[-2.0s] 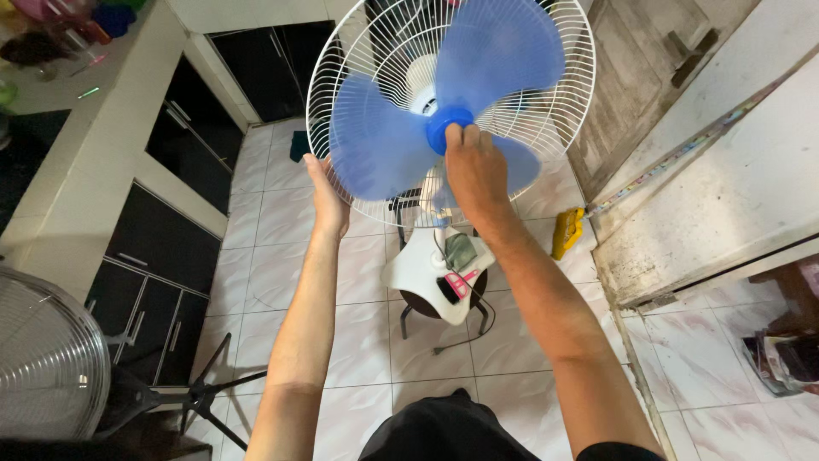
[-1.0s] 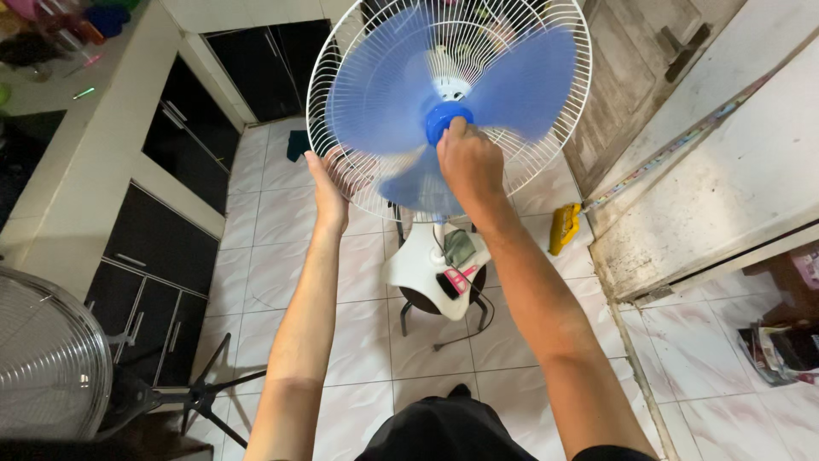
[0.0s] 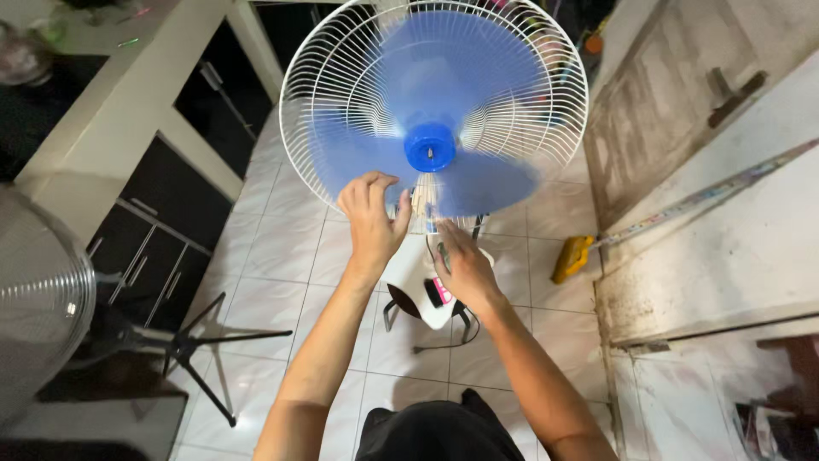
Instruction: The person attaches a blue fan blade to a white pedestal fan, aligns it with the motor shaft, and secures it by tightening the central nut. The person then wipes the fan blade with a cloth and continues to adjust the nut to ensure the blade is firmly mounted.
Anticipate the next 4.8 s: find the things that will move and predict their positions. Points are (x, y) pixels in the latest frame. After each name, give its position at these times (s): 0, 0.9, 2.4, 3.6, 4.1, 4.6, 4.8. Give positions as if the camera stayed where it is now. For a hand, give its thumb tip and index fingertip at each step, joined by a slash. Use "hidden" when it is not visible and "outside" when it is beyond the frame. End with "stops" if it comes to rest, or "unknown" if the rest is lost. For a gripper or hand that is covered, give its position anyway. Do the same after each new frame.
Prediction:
left hand: (409, 193)/(396, 174) (435, 166)/(428, 164) (436, 160)/(426, 171) (442, 156)/(430, 170) (426, 162)/(425, 168) (433, 168)/(432, 165) (438, 181)/(424, 185)
right hand: (442, 249)/(445, 215) (512, 176)/(525, 155) (533, 110)/(529, 92) (517, 158)/(513, 143) (527, 130)/(525, 129) (479, 245)/(487, 243) (480, 273)/(475, 268)

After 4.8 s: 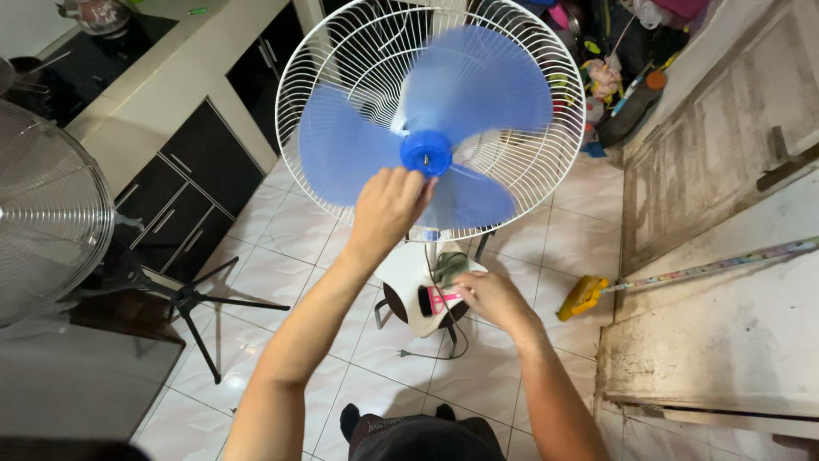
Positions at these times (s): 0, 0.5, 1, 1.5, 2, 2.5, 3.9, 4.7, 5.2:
translucent white blade nut: hidden hidden hidden hidden outside outside outside (412, 332) (412, 294)
left hand: (428, 181)/(412, 182) (409, 198)/(387, 181) (400, 264)/(391, 239) (332, 348)/(300, 322) outside outside outside (422, 335)/(403, 321) (421, 303)/(400, 291)
right hand: (458, 287)/(456, 280) (505, 223)/(511, 195) (522, 198)/(551, 156) (409, 335)/(406, 310) outside outside outside (447, 285)/(441, 273) (455, 263)/(452, 257)

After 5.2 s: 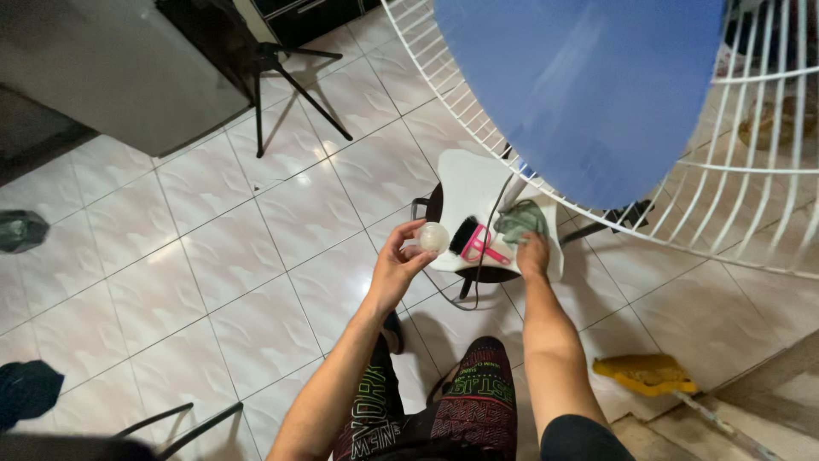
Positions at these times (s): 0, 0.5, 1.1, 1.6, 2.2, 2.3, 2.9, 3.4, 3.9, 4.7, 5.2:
translucent white blade nut: (433, 237) (415, 249) (385, 271) hidden hidden hidden hidden hidden (325, 262) (379, 267) hidden
pale green cloth: (521, 223) (427, 232) (460, 247) (394, 287) (393, 243) (409, 242) (429, 263) (361, 303) (434, 289) (445, 260) (377, 245)
left hand: (433, 255)/(423, 222) (435, 283)/(432, 258) (385, 290)/(378, 252) (359, 331)/(362, 311) (380, 285)/(384, 262) (374, 279)/(377, 251) (393, 321)/(380, 286) (337, 290)/(368, 276) (322, 274)/(326, 243) (364, 276)/(371, 253) (362, 256)/(366, 232)
right hand: (519, 231)/(523, 221) (431, 302)/(421, 285) (439, 311)/(440, 281) (381, 289)/(386, 269) (403, 230)/(383, 220) (393, 240)/(381, 222) (427, 238)/(415, 256) (339, 358)/(314, 358) (449, 267)/(439, 249) (417, 219)/(412, 209) (370, 255)/(374, 231)

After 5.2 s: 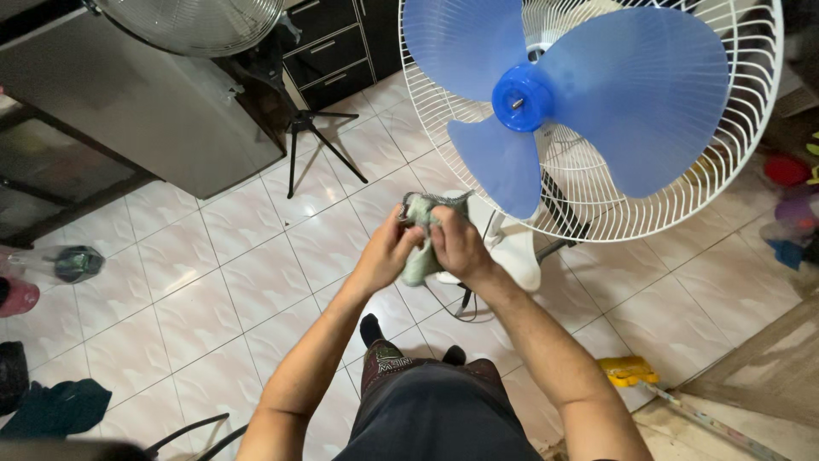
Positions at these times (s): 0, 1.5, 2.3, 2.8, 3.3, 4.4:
translucent white blade nut: hidden hidden (387, 219) (415, 210) hidden (425, 217)
pale green cloth: (424, 233) (419, 203) (418, 234) (461, 227) (428, 230) (467, 263)
left hand: (420, 232)/(421, 219) (402, 237)/(402, 216) (402, 242)/(389, 203) (424, 224)/(416, 194) (425, 231)/(410, 188) (424, 229)/(421, 204)
right hand: (430, 223)/(433, 209) (420, 196)/(413, 185) (423, 237)/(415, 228) (427, 213)/(438, 193) (417, 232)/(425, 210) (485, 252)/(481, 262)

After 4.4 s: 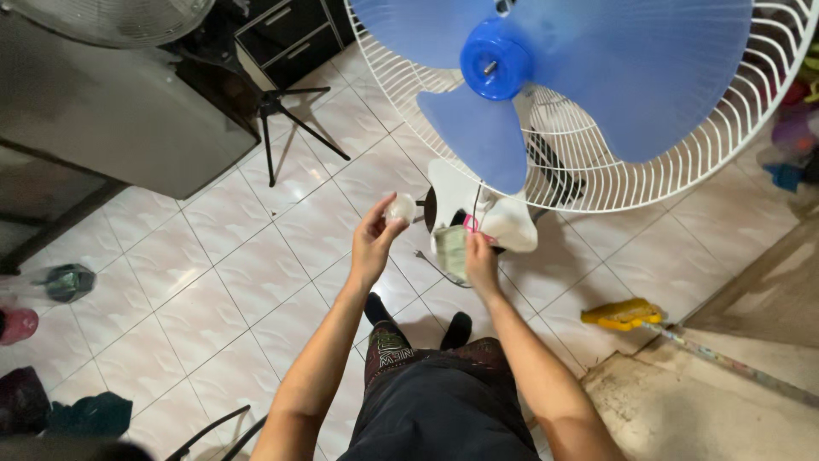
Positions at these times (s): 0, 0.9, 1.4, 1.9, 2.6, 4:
translucent white blade nut: (401, 209) (446, 231) (450, 191) (475, 83) (454, 75) (442, 81)
pale green cloth: (452, 250) (563, 200) (556, 208) stops
left hand: (401, 222)/(394, 195) (447, 242)/(443, 220) (458, 209)/(438, 176) (477, 111)/(460, 72) (457, 102)/(433, 64) (411, 111)/(445, 81)
right hand: (470, 233)/(468, 242) (562, 187)/(583, 174) (476, 249)/(469, 237) (478, 214)/(474, 192) (471, 199)/(481, 170) (585, 176)/(615, 170)

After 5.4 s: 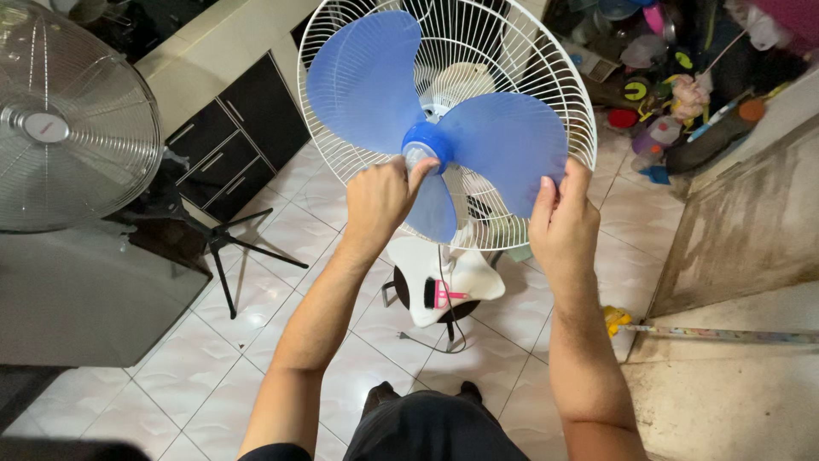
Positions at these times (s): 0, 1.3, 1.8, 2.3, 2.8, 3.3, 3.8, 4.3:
left hand: (440, 165)/(398, 182) (427, 170)/(401, 153) (427, 163)/(400, 159) (412, 178)/(399, 158) (420, 151)/(399, 170) (421, 185)/(429, 162) (423, 181)/(423, 159) (429, 146)/(403, 147)

